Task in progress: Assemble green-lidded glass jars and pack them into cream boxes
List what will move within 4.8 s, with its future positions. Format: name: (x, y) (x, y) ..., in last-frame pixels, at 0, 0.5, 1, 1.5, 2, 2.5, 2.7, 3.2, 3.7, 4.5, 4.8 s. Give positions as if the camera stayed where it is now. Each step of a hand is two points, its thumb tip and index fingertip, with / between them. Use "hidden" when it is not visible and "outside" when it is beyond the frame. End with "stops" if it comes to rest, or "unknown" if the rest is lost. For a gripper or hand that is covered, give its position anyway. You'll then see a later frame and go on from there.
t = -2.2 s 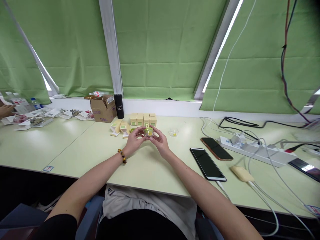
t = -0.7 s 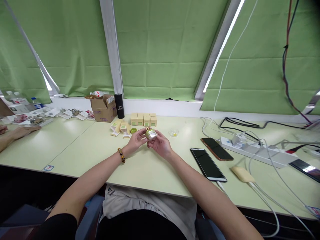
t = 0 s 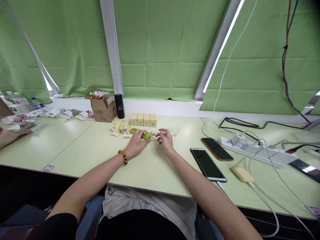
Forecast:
green-lidded glass jar: (146, 136) (146, 143) stops
cream cardboard box: (125, 128) (125, 128) (125, 128) (125, 124) (154, 121) (158, 123) (151, 132) (148, 135) (151, 136) (146, 132) (146, 133)
left hand: (150, 140)/(147, 133) (153, 146)/(144, 140) (132, 132)/(129, 132) (132, 129)/(132, 127) (149, 143)/(155, 133) (147, 140)/(147, 132) (146, 138)/(144, 125) (143, 136)/(145, 129) (146, 137)/(145, 128) (142, 132)/(145, 127) (145, 136)/(146, 124)
right hand: (159, 130)/(159, 131) (156, 133)/(156, 132) (157, 132)/(156, 132) (157, 132)/(155, 132) (155, 128)/(154, 128) (155, 132)/(157, 125) (152, 137)/(155, 127) (157, 137)/(152, 134) (149, 141)/(153, 130) (153, 135)/(151, 128) (155, 134)/(151, 127)

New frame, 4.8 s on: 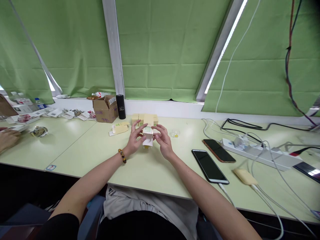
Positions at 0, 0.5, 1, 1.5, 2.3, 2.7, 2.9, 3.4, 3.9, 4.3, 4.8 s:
cream cardboard box: (148, 133) (149, 133) (149, 134) (149, 135) (148, 132) (147, 132) (147, 131) (148, 131) (148, 130) (147, 123) (145, 124)
left hand: (147, 136)/(147, 125) (147, 135)/(149, 126) (148, 135)/(149, 129) (148, 136)/(149, 127) (147, 135)/(147, 128) (145, 133)/(146, 129) (145, 133)/(146, 129) (148, 135)/(147, 129) (147, 134)/(147, 131) (147, 134)/(145, 125) (142, 129)/(144, 130)
right hand: (156, 134)/(152, 128) (153, 137)/(152, 128) (152, 135)/(151, 128) (152, 133)/(152, 128) (153, 135)/(151, 128) (150, 138)/(150, 128) (150, 138)/(150, 128) (151, 136)/(150, 128) (151, 135)/(150, 129) (152, 137)/(157, 122) (148, 144)/(145, 134)

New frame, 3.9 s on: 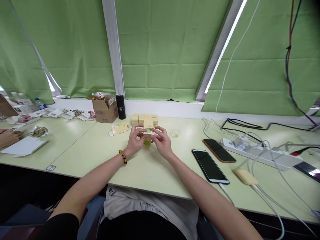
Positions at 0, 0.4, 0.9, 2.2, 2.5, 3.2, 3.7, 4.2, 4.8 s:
green-lidded glass jar: (147, 144) (147, 144) (147, 144) (157, 139) (157, 139) (155, 130) (152, 136) (149, 139) (149, 142)
cream cardboard box: (149, 130) (147, 123) (145, 124) (148, 140) (148, 141) (148, 143) (149, 145) stops
left hand: (147, 134)/(147, 131) (147, 134)/(145, 125) (142, 129)/(144, 130) (149, 144)/(146, 136) (149, 141)/(144, 131) (148, 135)/(149, 131) (145, 138)/(150, 131) stops
right hand: (151, 135)/(150, 129) (152, 137)/(157, 122) (149, 144)/(145, 134) (159, 142)/(158, 136) (159, 141)/(158, 137) (157, 133)/(159, 126) (154, 139)/(153, 133) (153, 141)/(151, 138) (152, 139)/(150, 140)

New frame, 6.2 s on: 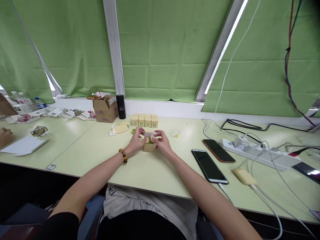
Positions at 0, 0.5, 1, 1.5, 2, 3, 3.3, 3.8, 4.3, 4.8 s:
cream cardboard box: (149, 145) (148, 145) (149, 145) (149, 145) (148, 146) (148, 144) (150, 142) (151, 141) (152, 140) (153, 137)
left hand: (147, 139)/(144, 131) (147, 139)/(148, 135) (147, 139)/(147, 139) (146, 141)/(147, 139) (147, 143)/(147, 143) (141, 137)/(145, 137) (140, 138)/(144, 138) stops
right hand: (152, 138)/(155, 132) (151, 139)/(153, 133) (155, 139)/(152, 137) (152, 140)/(152, 140) (152, 143)/(151, 143) (155, 146)/(151, 137) (160, 138)/(158, 131) (161, 139)/(159, 131) (155, 141)/(156, 129) (155, 139)/(153, 131)

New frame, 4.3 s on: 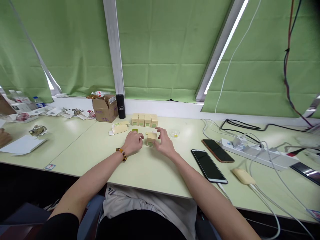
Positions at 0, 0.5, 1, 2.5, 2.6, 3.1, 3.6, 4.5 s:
cream cardboard box: (151, 139) (153, 137) (164, 124) (161, 119) stops
green jar lid: (134, 131) (134, 131) (134, 131) (134, 131) (134, 131) (134, 131) (138, 131) (145, 131)
left hand: (140, 139)/(143, 139) (141, 139)/(143, 139) (141, 139)/(144, 140) (143, 140)/(147, 141) (143, 141)/(147, 141) (143, 141)/(147, 142) (138, 132)/(141, 133) (143, 135)/(147, 127)
right hand: (155, 141)/(156, 129) (155, 139)/(153, 131) (166, 126)/(164, 119) (164, 126)/(162, 122) (164, 127)/(162, 123) (167, 126)/(164, 123) (149, 142)/(150, 146) (153, 142)/(153, 136)

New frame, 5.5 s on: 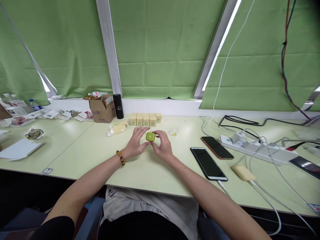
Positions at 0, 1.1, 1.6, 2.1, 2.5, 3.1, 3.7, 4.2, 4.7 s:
green jar lid: (150, 137) (136, 127) (146, 126) (151, 136) (150, 136) (150, 136) (151, 138) (151, 139) (150, 136)
tiny pale green insert: hidden (144, 131) (156, 132) (155, 133) (155, 134) (154, 135) hidden hidden hidden
left hand: (151, 142)/(152, 130) (135, 125)/(136, 122) (147, 131)/(144, 123) (151, 140)/(150, 131) (151, 140)/(150, 131) (151, 141)/(151, 132) (153, 144)/(153, 134) (152, 144)/(153, 134) (151, 140)/(150, 131)
right hand: (152, 141)/(152, 133) (147, 131)/(144, 132) (157, 130)/(157, 131) (157, 134)/(155, 132) (157, 135)/(155, 135) (155, 137)/(152, 137) (155, 138)/(152, 139) (154, 138)/(151, 141) (153, 141)/(152, 130)

